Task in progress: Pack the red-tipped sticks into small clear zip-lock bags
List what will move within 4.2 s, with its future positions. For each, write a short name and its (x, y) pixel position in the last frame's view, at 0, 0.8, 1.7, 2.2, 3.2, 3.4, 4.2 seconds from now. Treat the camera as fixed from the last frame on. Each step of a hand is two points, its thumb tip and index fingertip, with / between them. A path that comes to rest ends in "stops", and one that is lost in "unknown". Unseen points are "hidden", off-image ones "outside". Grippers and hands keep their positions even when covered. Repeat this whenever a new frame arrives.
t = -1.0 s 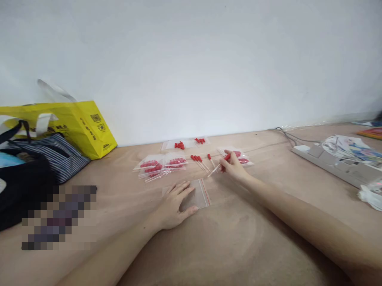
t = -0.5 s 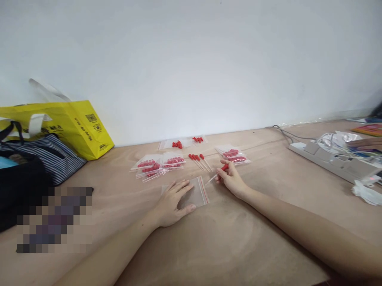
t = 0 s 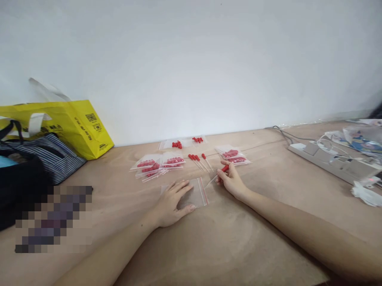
red-tipped stick: (217, 176) (199, 191) (201, 189) (193, 195) stops
red-tipped stick: (207, 162) (207, 162) (207, 162) (207, 162) (214, 162) (222, 171) (206, 191)
left hand: (194, 207)/(193, 187) (195, 204)/(195, 185) (186, 203)/(190, 187) (186, 204)/(191, 190) (184, 201)/(189, 192) (185, 200)/(189, 191) (183, 203)/(188, 188)
right hand: (217, 169)/(221, 163) (206, 190)/(207, 183) (207, 189)/(209, 186) (203, 190)/(200, 191) (216, 155)/(213, 150) (225, 164)/(223, 157) (211, 194)/(211, 188)

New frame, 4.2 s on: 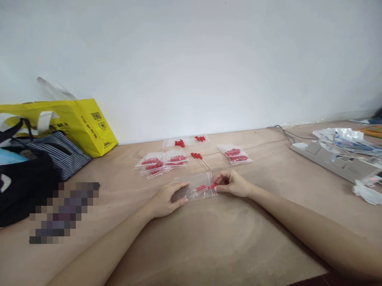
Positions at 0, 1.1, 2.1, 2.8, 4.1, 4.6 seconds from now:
red-tipped stick: (209, 188) (194, 187) stops
red-tipped stick: (204, 162) (204, 162) (208, 156) (220, 170) (195, 188) (195, 188)
right hand: (214, 191)/(214, 185) (202, 190)/(203, 186) (207, 153)/(206, 147) (223, 167)/(225, 160) (210, 187)/(211, 189) (193, 159)/(196, 155)

